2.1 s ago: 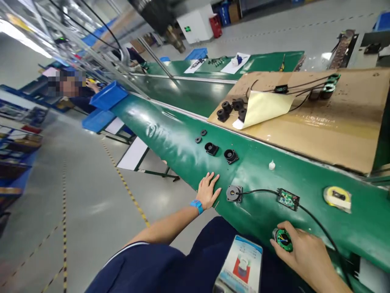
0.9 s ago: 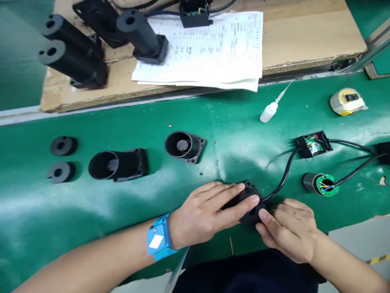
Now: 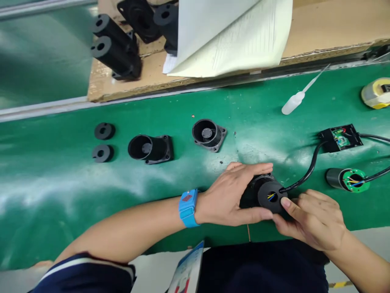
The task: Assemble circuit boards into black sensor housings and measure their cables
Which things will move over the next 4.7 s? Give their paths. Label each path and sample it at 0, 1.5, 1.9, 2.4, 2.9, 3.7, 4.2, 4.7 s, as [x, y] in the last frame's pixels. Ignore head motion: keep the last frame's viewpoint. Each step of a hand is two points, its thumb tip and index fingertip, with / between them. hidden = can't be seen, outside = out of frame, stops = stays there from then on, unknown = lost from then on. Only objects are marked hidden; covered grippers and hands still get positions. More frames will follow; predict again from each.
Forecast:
round green circuit board module with cable and black box: [349, 180] [349, 180] [351, 180] [296, 184] [281, 184] [260, 184] [274, 208] [267, 199]
capped black sensor housing with cable: [266, 195] [262, 181] [263, 147] stops
black flanged sensor housing: [209, 134] [209, 134] [209, 134] [209, 134] [209, 134] [209, 140] [251, 198] [254, 195]
left hand: [274, 217]/[278, 167] [268, 190]/[287, 183] [303, 196]/[334, 179] [310, 213]/[310, 165] [297, 218]/[294, 177] [223, 155]/[211, 127] [265, 228]/[281, 165] [266, 220]/[276, 163]
right hand: [275, 210]/[282, 207] [342, 230]/[362, 241] [354, 196]/[358, 167] [314, 200]/[302, 177] [386, 169]/[369, 160] [262, 198]/[256, 175] [276, 229]/[265, 192] [272, 222]/[263, 185]

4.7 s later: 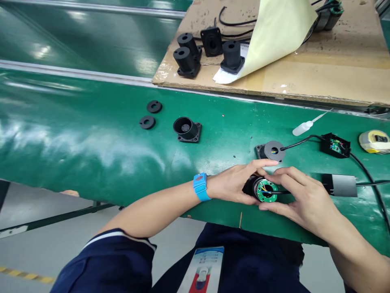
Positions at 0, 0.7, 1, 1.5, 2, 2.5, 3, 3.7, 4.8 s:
black flanged sensor housing: [255, 187] [261, 190] [260, 185] [262, 184] [261, 184] [261, 184] [261, 184] [260, 183] [259, 196]
black flanged sensor housing: [187, 129] [187, 129] [187, 129] [187, 129] [187, 129] [188, 128] [210, 134] stops
black notched disc cap: [147, 122] [147, 122] [147, 122] [147, 122] [147, 122] [147, 122] [150, 125] [232, 153] [232, 153]
small white glue bottle: [303, 128] [303, 128] [303, 128] [303, 128] [305, 128] [331, 115] [345, 154] [353, 188] hidden
left hand: [260, 206]/[279, 162] [265, 207]/[271, 187] [263, 201]/[270, 182] [263, 201]/[268, 187] [268, 206]/[266, 163] [201, 135]/[188, 108] [156, 128]/[149, 126] [270, 210]/[260, 171] [266, 206]/[277, 177]
right hand: [266, 205]/[266, 177] [295, 188]/[296, 190] [288, 184]/[293, 185] [292, 182]/[294, 178] [313, 130]/[307, 124] [323, 118]/[326, 117] [349, 157]/[351, 152] [370, 194]/[362, 189] unknown

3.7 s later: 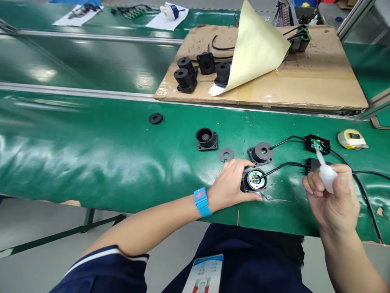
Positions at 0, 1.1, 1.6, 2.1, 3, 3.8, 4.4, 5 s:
round green circuit board module with cable and black box: [256, 180] [259, 188] [259, 188] [257, 189] [261, 191] stops
black flanged sensor housing: [253, 180] [252, 189] [251, 190] [251, 190] [259, 193] stops
small white glue bottle: [327, 175] hidden hidden [314, 175] [296, 183] [296, 185] [315, 169] [316, 111]
left hand: [263, 202]/[252, 168] [258, 198]/[265, 170] [259, 202]/[264, 171] [261, 205]/[263, 177] [264, 209]/[267, 179] [263, 209]/[269, 179] [263, 210]/[270, 180] [222, 161]/[226, 158]

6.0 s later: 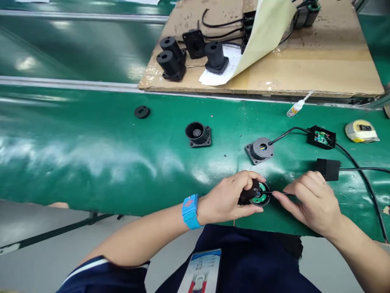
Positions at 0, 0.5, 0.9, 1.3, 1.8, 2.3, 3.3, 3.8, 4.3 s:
black flanged sensor housing: [256, 194] [256, 194] [260, 189] [257, 186] [256, 189] [253, 193] [256, 193] [256, 194] [261, 194]
black notched disc cap: [250, 191] [257, 197] [264, 191] [263, 193] [262, 196] [257, 191] [259, 193] [259, 195] [263, 202]
left hand: [265, 214]/[245, 194] [261, 215]/[260, 187] [267, 207]/[268, 180] [265, 206]/[265, 183] [262, 214]/[263, 186] [260, 185]/[269, 179] [272, 190]/[276, 188] [271, 190]/[271, 189] [261, 196]/[269, 203]
right hand: [275, 190]/[287, 194] [276, 193]/[284, 197] [276, 193]/[282, 195] [286, 209]/[293, 213] [261, 210]/[259, 209] [260, 210]/[258, 211] [265, 205]/[266, 213] [267, 209]/[264, 205] [267, 207]/[269, 213]

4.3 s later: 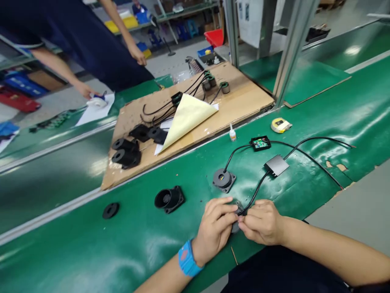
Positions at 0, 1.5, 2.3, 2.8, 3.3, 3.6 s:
left hand: [232, 218]/[239, 220] [239, 224]/[239, 222] [240, 230]/[240, 229] [232, 249]/[232, 249] [235, 253]/[229, 260] [236, 247]/[231, 243]

